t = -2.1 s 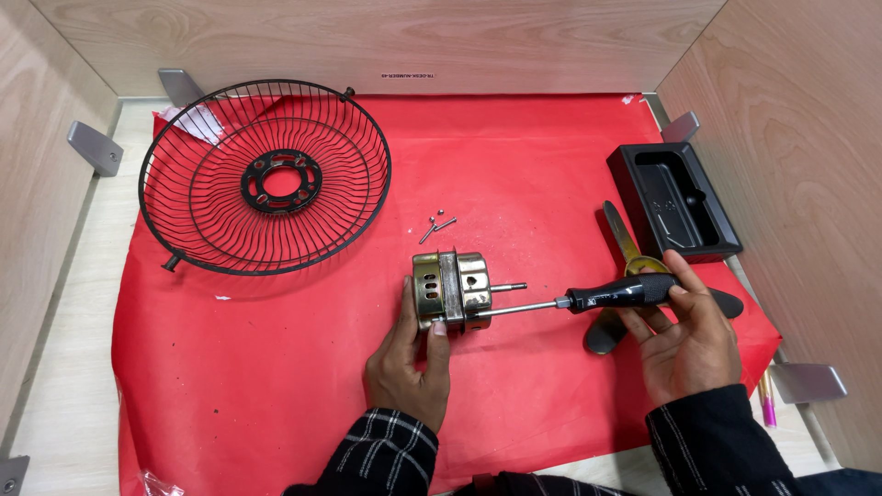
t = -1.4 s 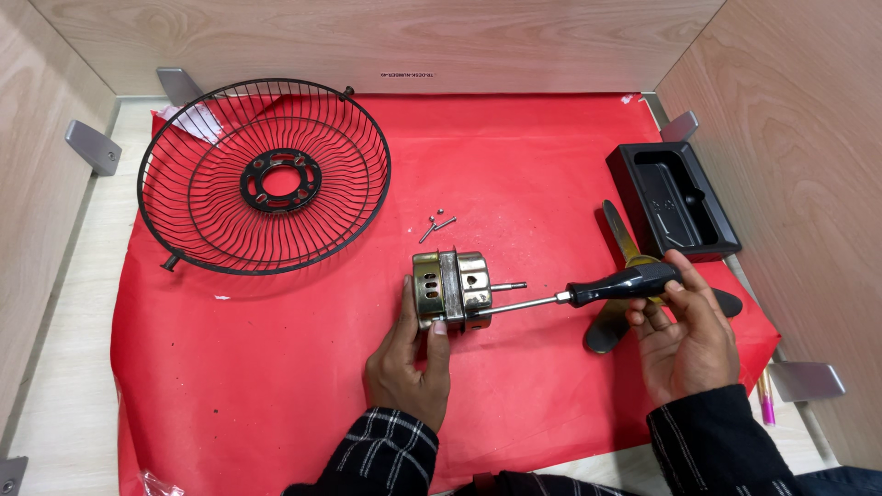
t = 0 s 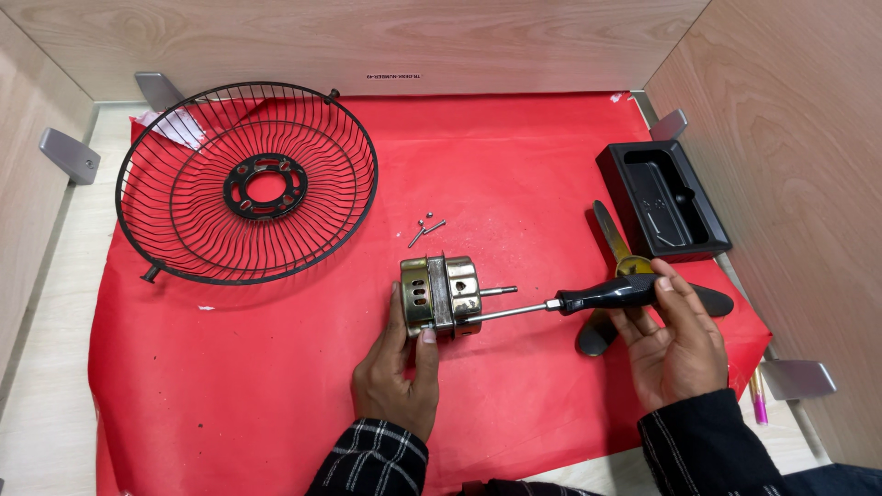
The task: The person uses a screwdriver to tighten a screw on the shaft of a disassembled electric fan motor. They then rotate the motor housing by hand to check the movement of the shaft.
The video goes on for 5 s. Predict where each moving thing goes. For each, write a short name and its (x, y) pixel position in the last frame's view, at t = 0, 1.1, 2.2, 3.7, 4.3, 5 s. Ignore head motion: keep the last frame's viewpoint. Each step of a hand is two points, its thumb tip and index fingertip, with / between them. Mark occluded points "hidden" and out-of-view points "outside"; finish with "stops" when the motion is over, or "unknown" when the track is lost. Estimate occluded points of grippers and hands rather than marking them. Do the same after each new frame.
right hand: (669, 285)/(657, 265) (674, 258)/(639, 259) (658, 284)/(628, 267) (629, 277)/(613, 290) (635, 286)/(615, 289) (629, 305)/(617, 288)

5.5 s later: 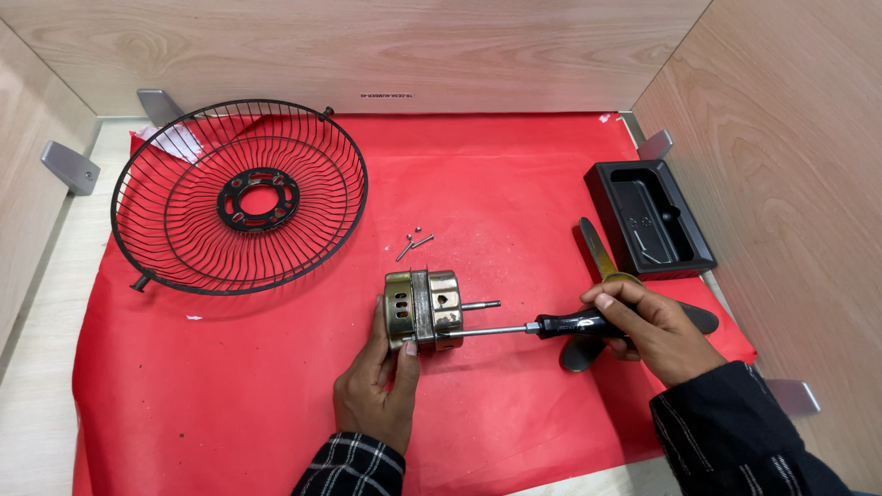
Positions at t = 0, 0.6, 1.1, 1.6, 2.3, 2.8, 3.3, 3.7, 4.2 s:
right hand: (605, 301)/(589, 305) (604, 321)/(588, 310) (604, 336)/(596, 312) (599, 305)/(583, 305) (599, 310)/(579, 313) (605, 330)/(595, 308) (602, 315)/(582, 301) (604, 327)/(595, 307) (607, 310)/(586, 313)

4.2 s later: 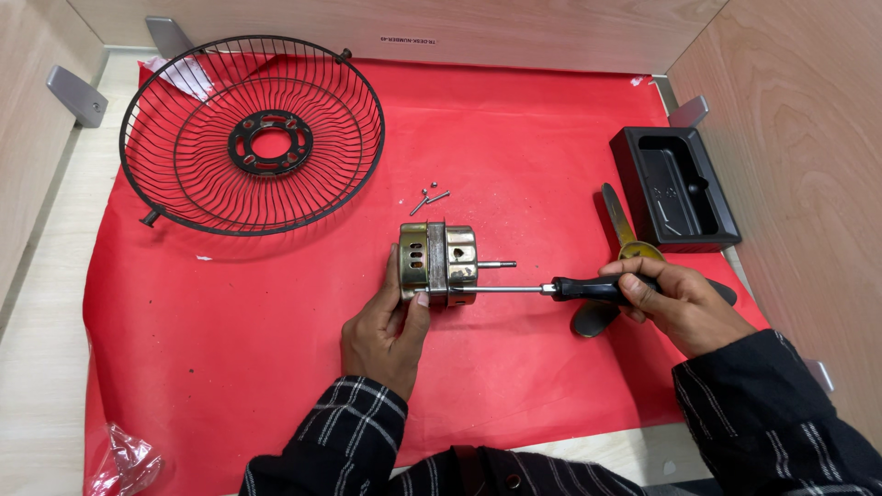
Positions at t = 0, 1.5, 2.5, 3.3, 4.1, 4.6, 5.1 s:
black-handled screwdriver: (572, 288) (572, 292) (571, 286) (572, 292) (595, 292) (561, 241) (524, 230)
right hand: (626, 277)/(603, 280) (615, 280)/(596, 280) (605, 299)/(594, 275) (607, 293)/(594, 287) (633, 296)/(618, 286) (571, 254)/(598, 245) (515, 261)/(554, 252)

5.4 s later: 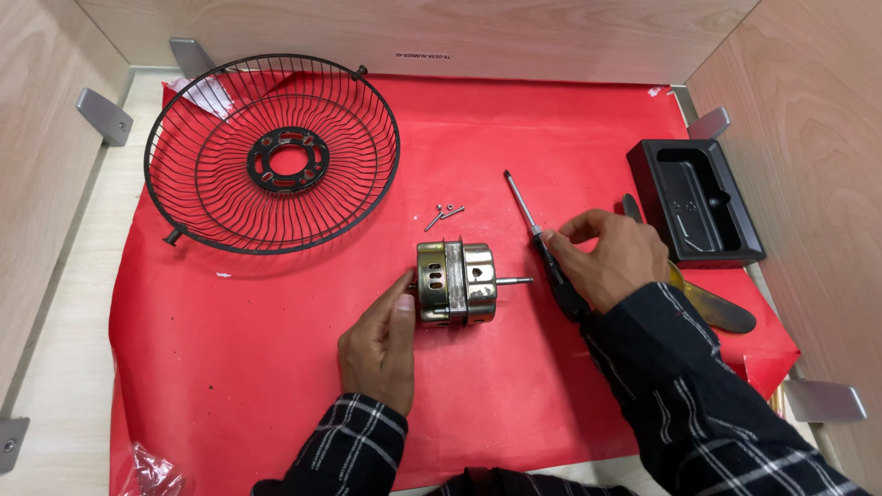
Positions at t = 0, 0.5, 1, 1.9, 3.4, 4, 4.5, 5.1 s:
long silver screw: (453, 212) (453, 212) (471, 217) (503, 219) (510, 234) (515, 251) (500, 278) (484, 289)
small silver nut: (449, 207) (449, 207) (449, 207) (461, 167) hidden hidden hidden hidden
left hand: (404, 298)/(407, 272) (417, 237)/(412, 230) (438, 210)/(437, 192) (455, 165)/(454, 163) (424, 246)/(427, 242) (416, 255)/(415, 239) (411, 278)/(410, 262) (395, 273)/(391, 260)
right hand: (548, 237)/(570, 248) (471, 214)/(471, 198) (483, 220)/(486, 219) (520, 225)/(521, 219) (519, 243)/(509, 249) (525, 261)/(517, 258) (508, 283)/(502, 277) (505, 294)/(503, 285)

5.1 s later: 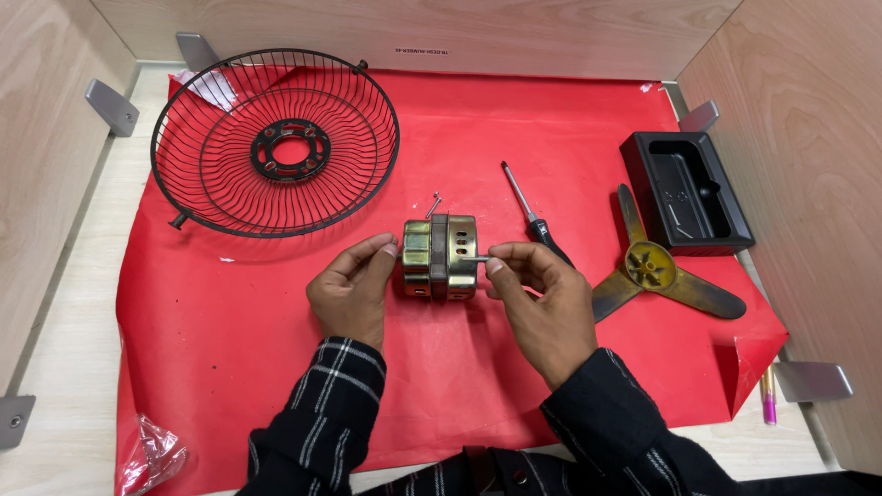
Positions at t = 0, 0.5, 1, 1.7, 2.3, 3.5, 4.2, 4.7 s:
long silver screw: (474, 259) (474, 280) (459, 278) (453, 280) (459, 272) (450, 271) stops
small silver nut: hidden hidden (412, 277) (412, 276) (420, 276) (429, 275) stops
left hand: (390, 248)/(386, 236) (402, 278)/(398, 263) (408, 282)/(401, 269) (408, 283)/(397, 275) (419, 281)/(408, 273) (428, 281)/(415, 276) stops
right hand: (495, 265)/(493, 258) (484, 281)/(483, 271) (475, 284)/(479, 278) (469, 278)/(473, 287) (476, 271)/(477, 277) (468, 271)/(469, 270) stops

